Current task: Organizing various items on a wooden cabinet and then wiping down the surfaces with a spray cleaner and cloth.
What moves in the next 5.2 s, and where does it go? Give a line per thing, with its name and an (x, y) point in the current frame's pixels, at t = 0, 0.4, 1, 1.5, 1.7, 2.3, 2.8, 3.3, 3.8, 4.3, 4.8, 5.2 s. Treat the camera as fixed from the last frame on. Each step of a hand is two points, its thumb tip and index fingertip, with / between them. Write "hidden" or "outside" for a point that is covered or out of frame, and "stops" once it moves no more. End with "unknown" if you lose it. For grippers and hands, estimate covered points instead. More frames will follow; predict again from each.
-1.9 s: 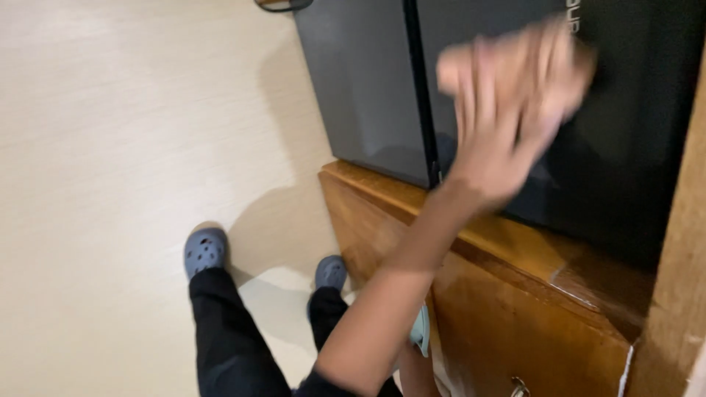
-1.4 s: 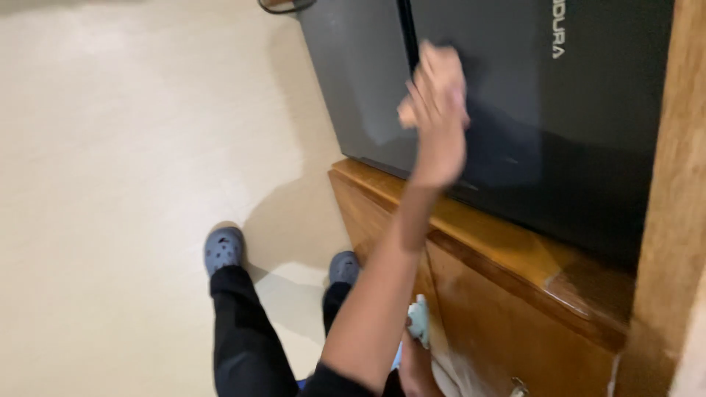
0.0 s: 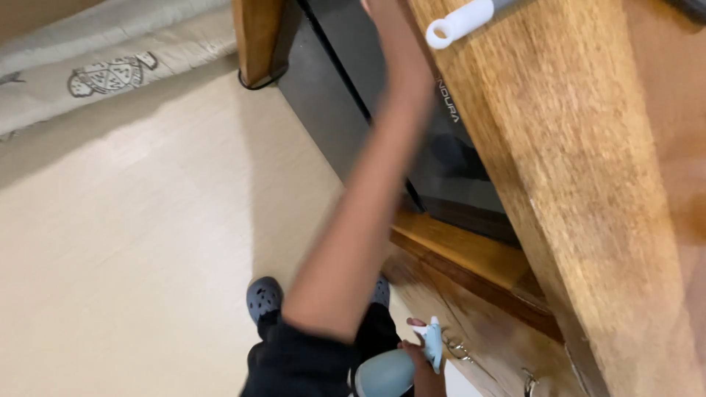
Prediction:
peach cleaning cloth: (472, 149) (527, 202) (268, 323) outside (220, 392) (215, 390) (229, 384) (221, 384) (246, 368) (302, 385) (289, 344) (340, 308)
light blue spray bottle: (395, 367) (395, 348) (395, 309) (345, 272) (328, 280) (359, 262) (346, 254) (350, 210) (433, 391) outside hidden hidden
right hand: (415, 345)/(428, 321) (418, 360)/(425, 338) (395, 272)/(402, 251) (356, 227)/(364, 227) (332, 244)/(344, 224) (385, 233)/(395, 226) (358, 223)/(362, 213) (354, 175)/(361, 162) (412, 340)/(435, 290) outside (330, 389)/(328, 371) outside/(349, 361)

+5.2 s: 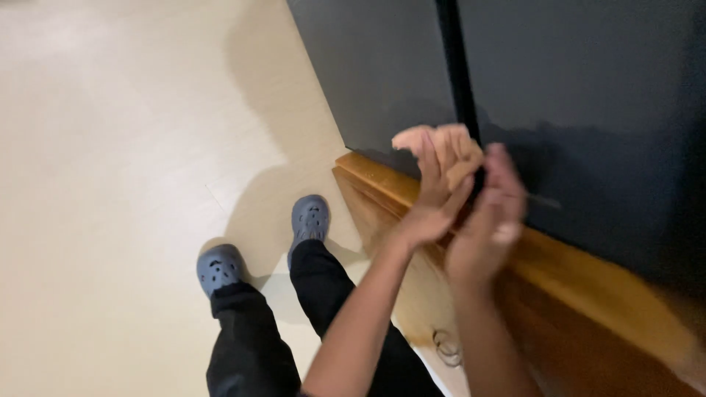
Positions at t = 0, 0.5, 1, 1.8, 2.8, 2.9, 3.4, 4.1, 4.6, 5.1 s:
peach cleaning cloth: (443, 148) (429, 72) outside hidden outside (314, 11) (338, 33) (347, 70) (348, 92) (433, 172)
left hand: (462, 177)/(462, 159) (446, 107)/(441, 65) outside unknown
right hand: (484, 200)/(481, 165) (449, 168)/(480, 137) (472, 178)/(480, 142) (533, 154)/(557, 137) (463, 101)/(505, 102) (438, 101)/(453, 87) (449, 100)/(459, 80) (449, 51)/(456, 43) (436, 67)/(461, 26) (492, 204)/(550, 117)

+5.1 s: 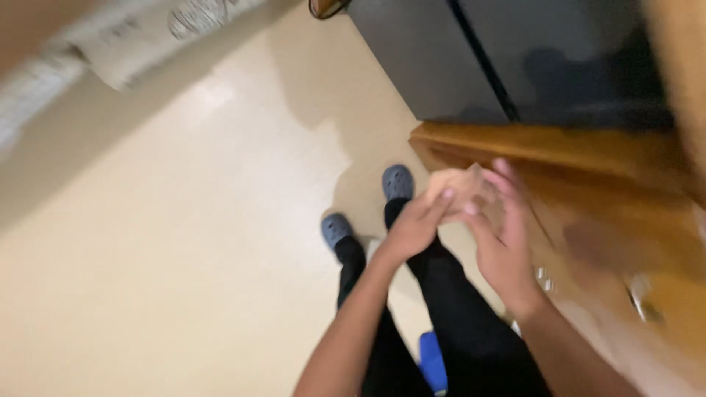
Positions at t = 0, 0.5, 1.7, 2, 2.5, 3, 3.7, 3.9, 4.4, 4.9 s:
peach cleaning cloth: (459, 190) outside outside outside outside outside outside outside outside outside
left hand: (451, 192)/(462, 182) (537, 349)/(540, 304) outside outside outside outside outside outside outside outside
right hand: (478, 203)/(494, 169) (643, 381)/(587, 324) outside outside outside outside outside outside outside outside

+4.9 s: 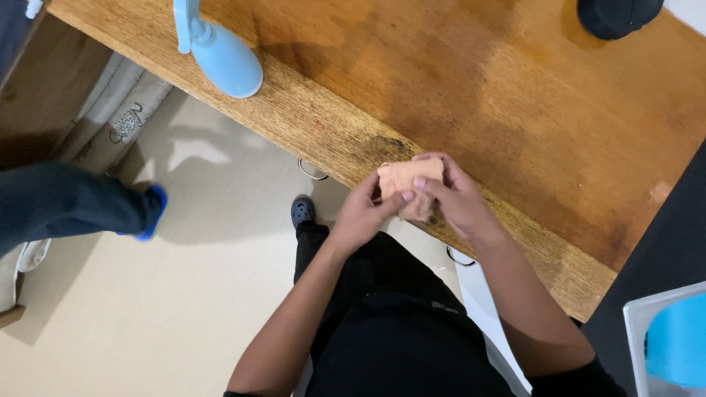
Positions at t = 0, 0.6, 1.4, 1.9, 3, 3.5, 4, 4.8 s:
peach cleaning cloth: (410, 184) (438, 190) (366, 154) hidden hidden hidden hidden hidden
light blue spray bottle: (224, 57) (214, 72) (296, 264) (313, 286) (252, 385) (245, 392) outside (216, 300)
left hand: (407, 196)/(402, 171) (231, 73)/(149, 19) (313, 259)/(302, 231) (330, 275)/(307, 248) (249, 354)/(223, 356) (240, 362)/(217, 363) (211, 357)/(180, 352) (236, 273)/(212, 259)
right hand: (418, 185)/(417, 166) (442, 184)/(443, 168) (336, 191)/(326, 179) (307, 254)/(313, 248) (219, 367)/(227, 365) (205, 395)/(209, 374) (159, 382)/(181, 348) (211, 253)/(232, 237)

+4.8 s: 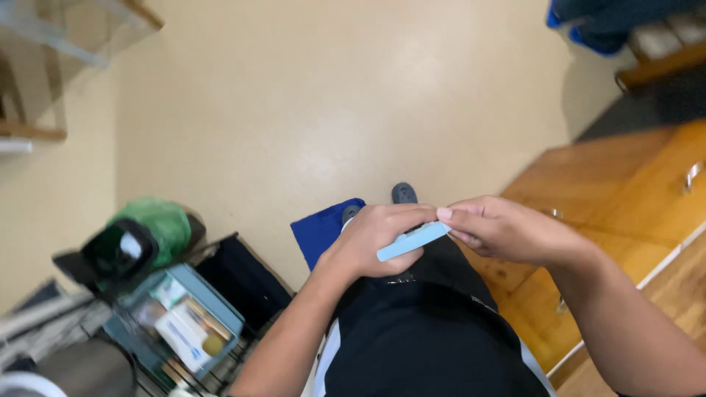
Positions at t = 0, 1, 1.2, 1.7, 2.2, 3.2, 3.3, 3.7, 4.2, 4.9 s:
peach cleaning cloth: hidden (665, 155) (626, 149) (427, 84) outside (144, 310) (160, 329) (230, 322) (385, 180) (385, 180)
light blue spray bottle: (409, 243) (426, 233) (422, 224) (359, 145) outside (233, 248) (232, 264) (292, 301) (356, 165) (356, 165)
left hand: (416, 241)/(438, 215) (428, 235)/(448, 209) (424, 224)/(444, 194) (373, 125)/(361, 94) outside (235, 268)/(245, 286) (227, 279)/(239, 295) (274, 317)/(303, 300) (336, 247)/(328, 235) (355, 180)/(352, 146)
right hand: (444, 211)/(465, 239) (623, 162)/(673, 150) (594, 160)/(606, 146) (444, 61)/(421, 51) outside (174, 300)/(162, 325) (161, 314)/(167, 342) (205, 305)/(230, 323) (392, 235)/(385, 228) (402, 133)/(362, 132)

